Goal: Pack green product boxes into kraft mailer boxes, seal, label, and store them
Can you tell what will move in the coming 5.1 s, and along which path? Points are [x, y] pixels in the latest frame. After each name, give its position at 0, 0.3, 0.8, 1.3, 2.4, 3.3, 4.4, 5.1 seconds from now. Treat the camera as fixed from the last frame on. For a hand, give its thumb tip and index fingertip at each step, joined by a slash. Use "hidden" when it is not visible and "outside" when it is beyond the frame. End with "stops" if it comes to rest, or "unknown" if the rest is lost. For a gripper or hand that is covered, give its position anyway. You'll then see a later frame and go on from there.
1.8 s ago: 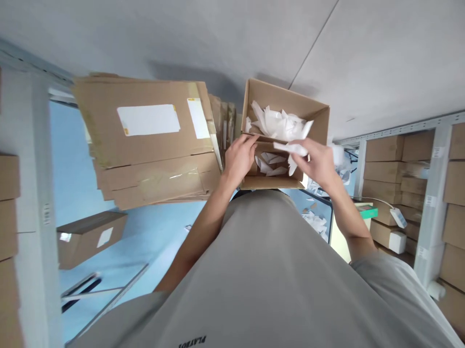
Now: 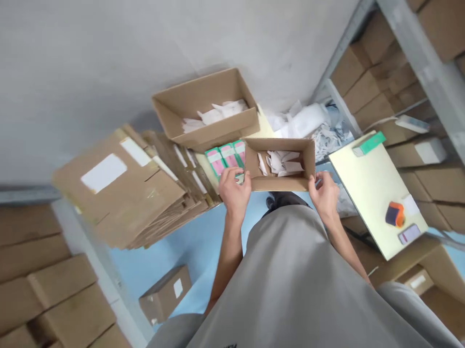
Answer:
small kraft mailer box: [279, 164] [335, 184] [384, 184] [382, 178] [399, 178] [379, 179] [389, 180] [345, 154]
green product box: [369, 144] [369, 144] [369, 144] [369, 144] [416, 143] [377, 179] [382, 180] [336, 159]
small white foam strip: [262, 164] [316, 178] [374, 174] [377, 169] hidden hidden hidden hidden
left hand: [244, 172]/[244, 173] [302, 178]/[302, 179] [366, 167]/[364, 168] [370, 162]/[368, 162] [410, 160]/[401, 147] [369, 168]/[378, 169] [373, 161]/[372, 164] [312, 151]/[312, 155]
right hand: [312, 177]/[312, 179] [362, 205]/[360, 208] [397, 207]/[393, 210] [395, 202]/[390, 204] [410, 190]/[403, 190] [380, 193]/[388, 185] [400, 200]/[396, 201] [373, 164]/[372, 167]

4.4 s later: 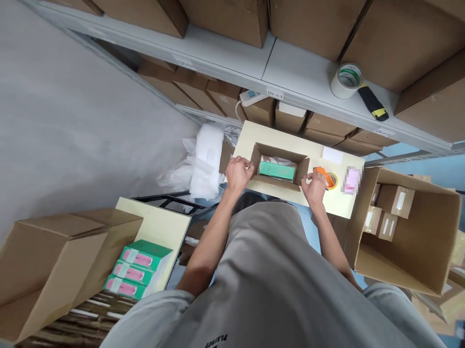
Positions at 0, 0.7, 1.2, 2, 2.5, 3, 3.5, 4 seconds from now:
small kraft mailer box: [278, 168] [168, 225] [37, 341] outside [35, 338] [23, 347] [33, 342] [40, 340]
green product box: [277, 170] [157, 243] outside outside outside stops
white foam sheet bunch: hidden hidden hidden hidden hidden [48, 288] outside [38, 330]
left hand: [250, 165]/[250, 168] [134, 252]/[134, 260] outside outside outside outside outside outside
right hand: [305, 177]/[304, 179] [213, 202]/[216, 204] [81, 283]/[87, 283] [8, 311]/[24, 300] [45, 300]/[36, 293] [40, 299]/[31, 303] outside [55, 327]/[57, 323]

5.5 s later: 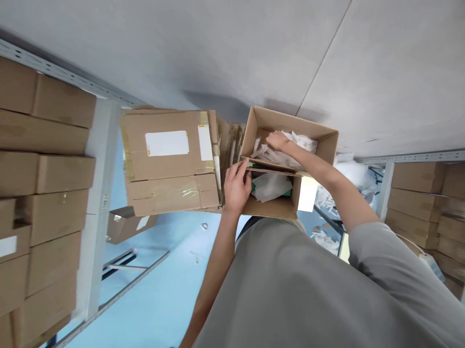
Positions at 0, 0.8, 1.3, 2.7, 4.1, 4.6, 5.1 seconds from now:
small kraft mailer box: [270, 191] [269, 191] [274, 196] [373, 304] [360, 284] stops
white foam sheet bunch: [271, 187] [271, 192] [275, 198] [373, 304] hidden hidden hidden
left hand: [248, 173]/[249, 158] [246, 182]/[237, 165] [243, 200]/[240, 203] [374, 295]/[373, 293] [368, 274]/[371, 267] [372, 284]/[370, 269] [370, 277]/[373, 270]

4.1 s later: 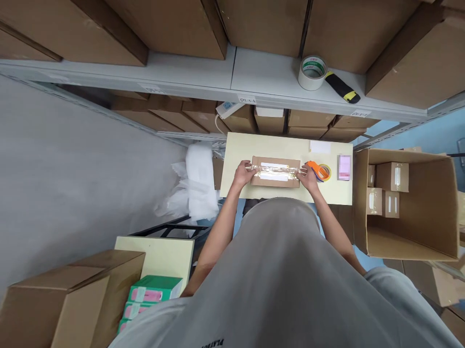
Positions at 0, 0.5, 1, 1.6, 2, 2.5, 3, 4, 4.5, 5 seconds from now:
orange and blue tape dispenser: [318, 171] [318, 171] [318, 171] [317, 170] [322, 164] [293, 168] [277, 175] [281, 184] [287, 183] [276, 171]
left hand: [257, 170]/[252, 162] [260, 169]/[252, 165] [258, 169]/[251, 163] [269, 166]/[272, 159] [279, 175]/[280, 171] [283, 185]/[282, 181] [263, 185]/[263, 175] [262, 189]/[259, 189] [232, 173]/[232, 177] [241, 170]/[242, 172]
right hand: [295, 172]/[299, 167] [292, 172]/[295, 168] [294, 172]/[296, 169] [310, 173]/[313, 171] [315, 170]/[317, 170] [287, 184]/[283, 170] [270, 191]/[269, 179] [282, 195]/[279, 193] [287, 196]/[294, 196] [268, 178]/[285, 177]

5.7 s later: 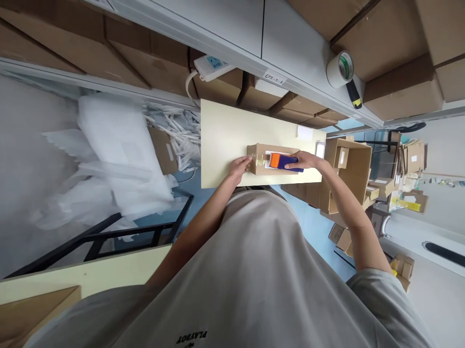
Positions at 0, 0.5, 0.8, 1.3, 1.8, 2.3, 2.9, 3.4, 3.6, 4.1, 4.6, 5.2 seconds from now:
orange and blue tape dispenser: [286, 161] [286, 160] [286, 158] [285, 159] [286, 159] [287, 160] [319, 162] [317, 162] [316, 163] [305, 163] [299, 156] [300, 159]
right hand: [282, 169]/[290, 168] [284, 169]/[289, 166] [284, 168]/[285, 163] [282, 166]/[290, 163] [283, 166]/[291, 164] [282, 169]/[290, 167] [317, 169]/[320, 170] [316, 169]/[318, 170] [316, 169]/[319, 169] [305, 168]/[305, 168] [299, 163]/[297, 158] [293, 163]/[291, 159]

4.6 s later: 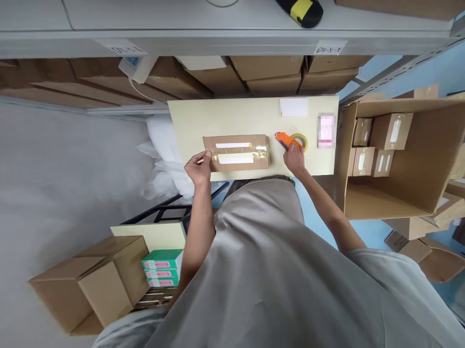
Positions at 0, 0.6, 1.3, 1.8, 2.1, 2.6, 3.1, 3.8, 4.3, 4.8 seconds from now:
small kraft mailer box: [237, 153] [238, 154] [239, 153] [226, 136] [229, 144] [224, 146] [224, 143] [224, 144] [220, 151] [220, 151]
orange and blue tape dispenser: [291, 141] [291, 145] [291, 145] [291, 145] [291, 145] [291, 145] [291, 145] [292, 141] [274, 181] [272, 203]
left hand: [209, 151]/[208, 153] [214, 153]/[211, 151] [212, 156]/[212, 153] [200, 153]/[197, 151] [201, 167]/[204, 166] [193, 156]/[196, 150] [216, 161]/[217, 156] [250, 169]/[251, 162] [269, 200]/[269, 195] [272, 216]/[272, 211]
right hand: [289, 151]/[290, 144] [260, 155]/[268, 148] [264, 152]/[271, 151] [257, 154]/[260, 154] [256, 165]/[259, 163] [263, 167]/[266, 163] [255, 160]/[244, 152] [285, 148]/[290, 141] [274, 186]/[269, 182] [270, 211]/[270, 203]

